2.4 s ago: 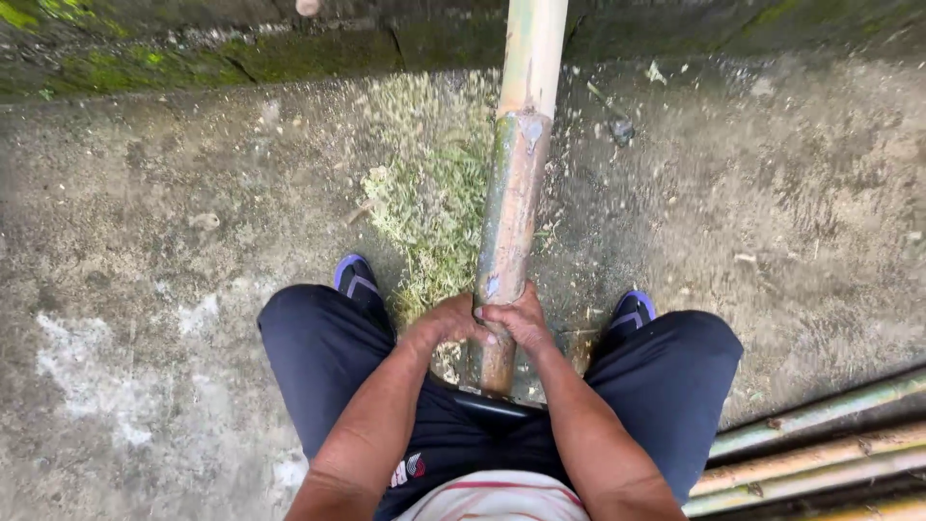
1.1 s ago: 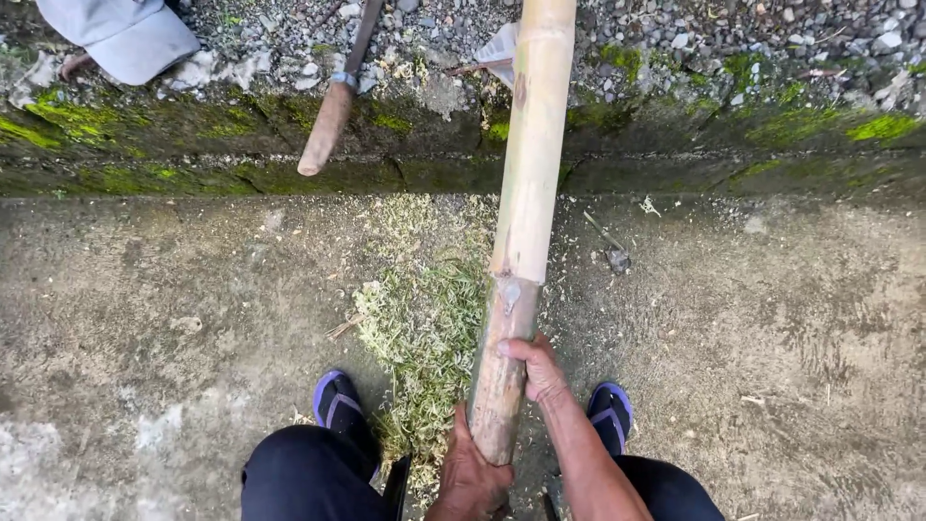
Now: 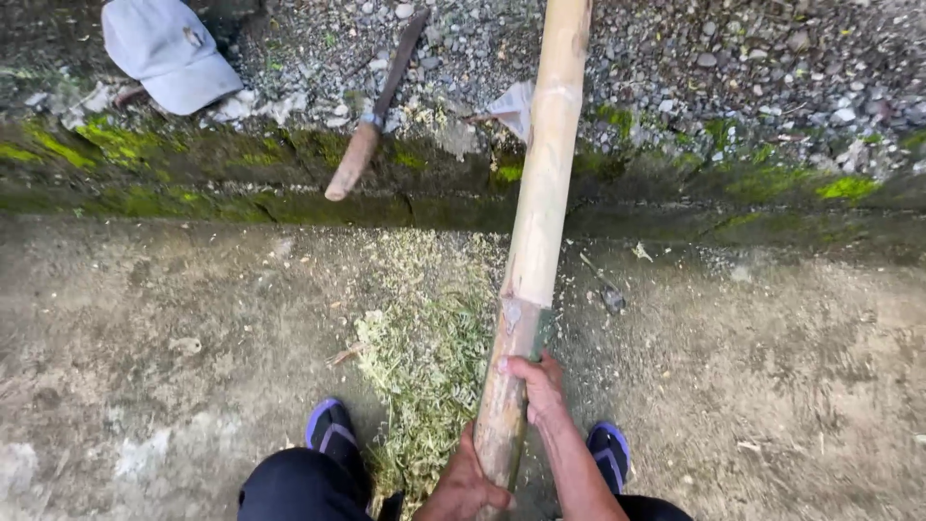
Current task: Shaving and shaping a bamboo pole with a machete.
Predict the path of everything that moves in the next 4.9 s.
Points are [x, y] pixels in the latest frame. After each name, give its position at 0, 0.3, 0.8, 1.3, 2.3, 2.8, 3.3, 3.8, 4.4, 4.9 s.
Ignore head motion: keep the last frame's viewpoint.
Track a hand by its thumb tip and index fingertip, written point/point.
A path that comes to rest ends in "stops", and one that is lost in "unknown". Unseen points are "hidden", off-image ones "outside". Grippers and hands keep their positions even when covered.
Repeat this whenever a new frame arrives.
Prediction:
machete with wooden handle: [388, 90] [388, 90] [388, 90] [388, 90] [388, 90] [388, 90] [388, 90] [361, 132] [353, 179] [632, 409]
left hand: [512, 493]/[476, 410] [506, 512]/[475, 419] outside/[460, 436] [523, 493]/[540, 491] outside outside [328, 440]/[330, 420] [375, 181]/[340, 147] [380, 262]/[357, 231] outside/[489, 503]
right hand: [505, 360]/[515, 340] [518, 364]/[549, 339] outside/[611, 495] outside outside outside [585, 477]/[581, 450] [548, 405]/[557, 380] [560, 406]/[567, 383] [609, 500]/[573, 469]

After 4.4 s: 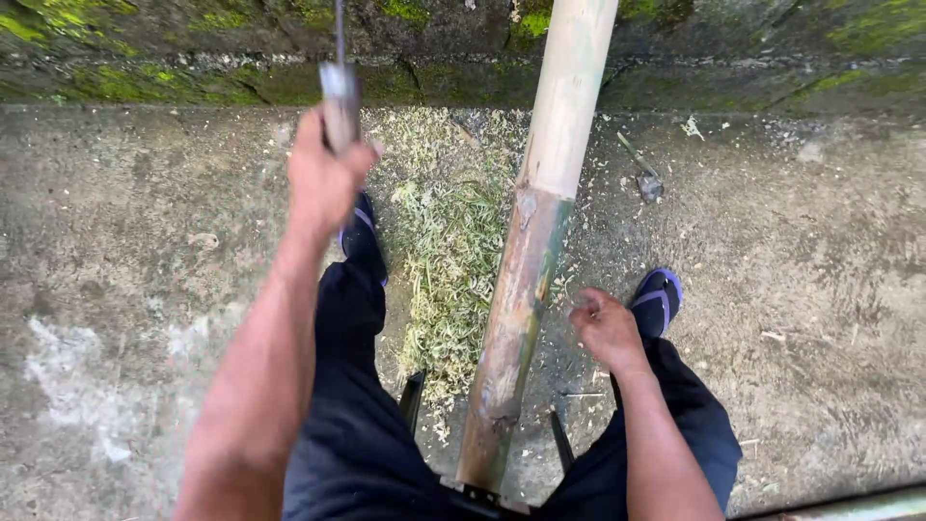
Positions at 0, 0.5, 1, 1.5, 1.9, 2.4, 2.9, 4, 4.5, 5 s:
partly shaved bamboo pole: [543, 205] [543, 205] [543, 205] [543, 205] [543, 205] [543, 205] [565, 197] [562, 210] [565, 226] [565, 226]
machete with wooden handle: [340, 51] [647, 417] outside outside outside [609, 356] [556, 270] [593, 164] [585, 212] [565, 199]
left hand: [370, 148]/[341, 111] [490, 453]/[491, 403] [502, 482]/[496, 454] [347, 376]/[400, 326] [554, 476]/[551, 383] [548, 361]/[512, 340] [539, 277]/[492, 267] [562, 181]/[514, 181] [556, 217]/[523, 234] [532, 205]/[497, 212]
right hand: [574, 312]/[584, 289] [616, 406]/[580, 374] [625, 441]/[609, 479] [725, 500]/outside [652, 411]/[627, 437] [582, 317]/[554, 344] [499, 350]/[557, 305] [501, 362]/[550, 320] [638, 211]/[684, 150] [639, 215]/[658, 211]

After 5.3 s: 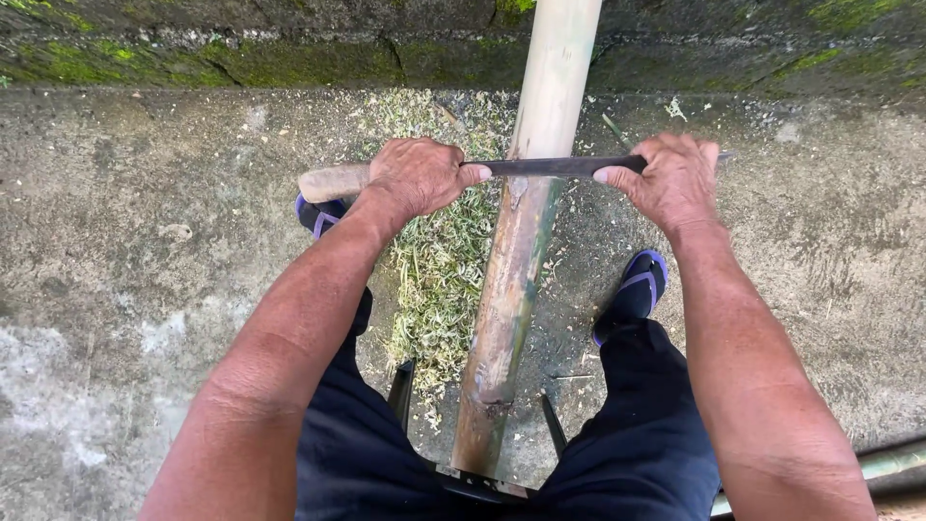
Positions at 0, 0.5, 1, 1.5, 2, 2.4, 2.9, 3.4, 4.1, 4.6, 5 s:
machete with wooden handle: [517, 168] [519, 170] [514, 172] [517, 164] [509, 191] [508, 199] [489, 287] [477, 372] [493, 284] [526, 181] [528, 181]
left hand: [490, 174]/[451, 186] [490, 178]/[454, 190] [491, 177]/[458, 184] [492, 184]/[455, 195] [490, 203]/[452, 219] [485, 206]/[447, 227] [465, 296]/[432, 302] [458, 390]/[426, 383] [472, 288]/[436, 299] [494, 188]/[469, 196] [495, 187]/[473, 191]
right hand: [598, 185]/[628, 171] [593, 186]/[624, 181] [594, 189]/[625, 180] [594, 193]/[624, 183] [588, 210]/[617, 206] [586, 220]/[622, 210] [559, 299]/[589, 286] [547, 379]/[580, 364] [569, 297]/[594, 289] [597, 200]/[630, 179] [597, 202]/[626, 192]

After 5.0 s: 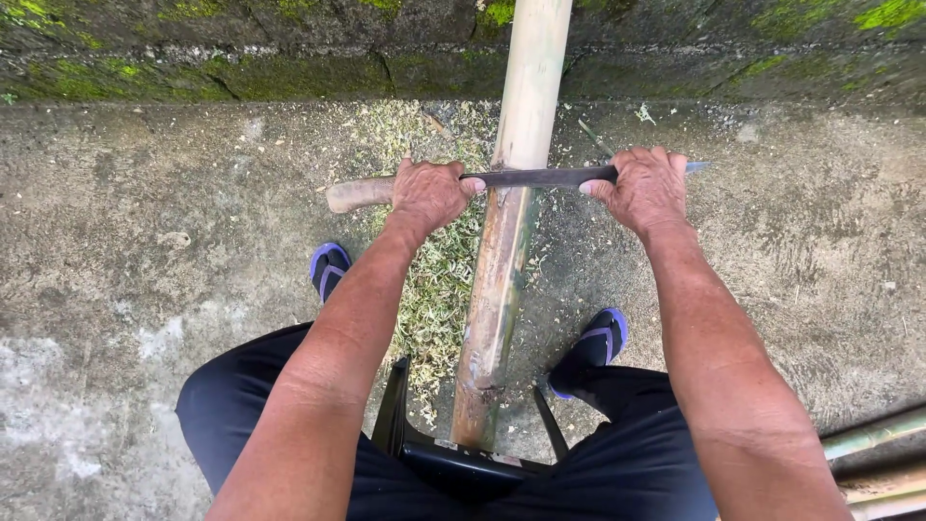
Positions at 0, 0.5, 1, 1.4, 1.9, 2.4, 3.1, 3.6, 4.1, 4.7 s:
machete with wooden handle: [517, 178] [510, 191] [480, 283] [457, 357] [493, 182] [460, 351] [491, 212] [469, 339] [456, 360] [449, 339]
left hand: [486, 184]/[465, 190] [480, 197]/[462, 203] [450, 290]/[430, 296] [434, 362]/[410, 362] [470, 187]/[442, 197] [440, 353]/[414, 354] [460, 216]/[442, 222] [440, 340]/[419, 341] [436, 363]/[413, 363] [425, 376]/[414, 373]
right hand: [582, 197]/[608, 187] [576, 211]/[602, 206] [542, 301]/[568, 288] [523, 374]/[551, 356] [564, 203]/[589, 198] [530, 364]/[556, 351] [557, 230]/[576, 219] [529, 359]/[560, 344] [523, 377]/[550, 366] [526, 367]/[550, 354]

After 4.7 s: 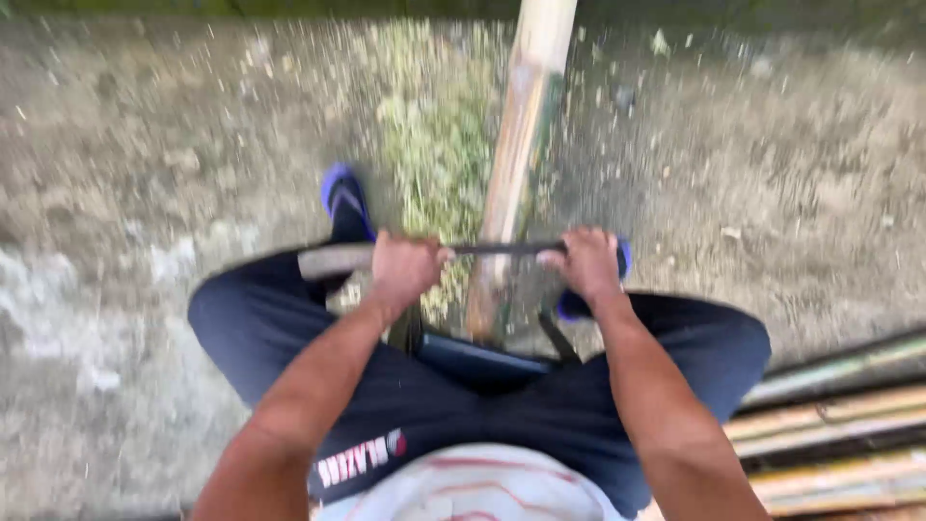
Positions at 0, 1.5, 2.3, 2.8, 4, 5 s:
machete with wooden handle: [466, 250] [492, 207] [509, 92] [513, 89] [508, 100] [511, 106]
left hand: [443, 282]/[433, 281] [463, 210]/[441, 223] [484, 85]/[465, 94] [488, 90]/[462, 101] [486, 100]/[458, 113] [481, 105]/[457, 116]
right hand: [540, 279]/[562, 269] [558, 219]/[575, 209] [584, 106]/[607, 97] [584, 95]/[605, 83] [584, 112]/[606, 103] [579, 119]/[600, 107]

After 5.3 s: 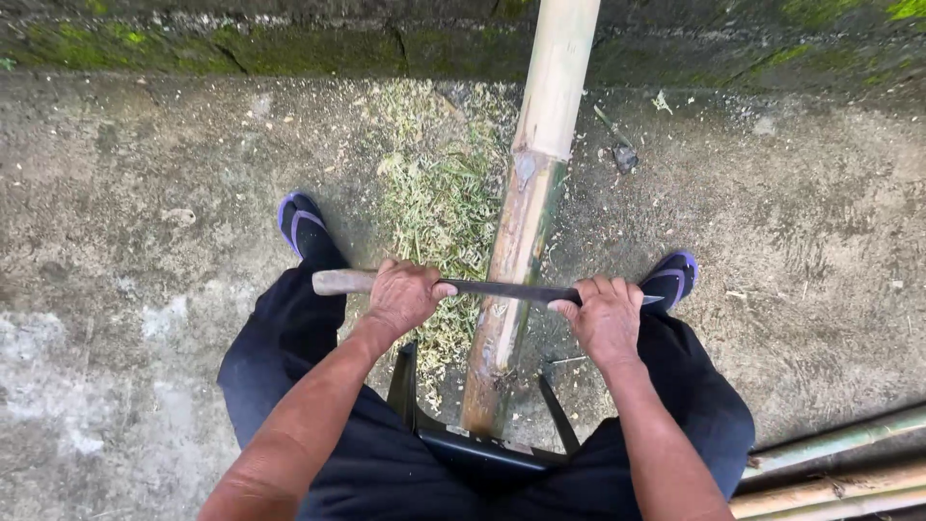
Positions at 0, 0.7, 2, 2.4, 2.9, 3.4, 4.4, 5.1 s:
machete with wooden handle: [486, 288] [494, 264] [471, 351] [509, 192] [513, 151] [506, 206] [481, 317] [510, 169]
left hand: [457, 291]/[434, 289] [466, 268]/[434, 274] [457, 356]/[435, 351] [491, 196]/[455, 205] [500, 159]/[465, 163] [491, 212]/[459, 214] [468, 320]/[450, 317] [494, 173]/[462, 183]
right hand: [553, 304]/[578, 288] [559, 280]/[583, 267] [540, 375]/[557, 364] [587, 207]/[594, 202] [586, 163]/[605, 148] [576, 215]/[593, 211] [548, 325]/[566, 310] [570, 176]/[602, 165]

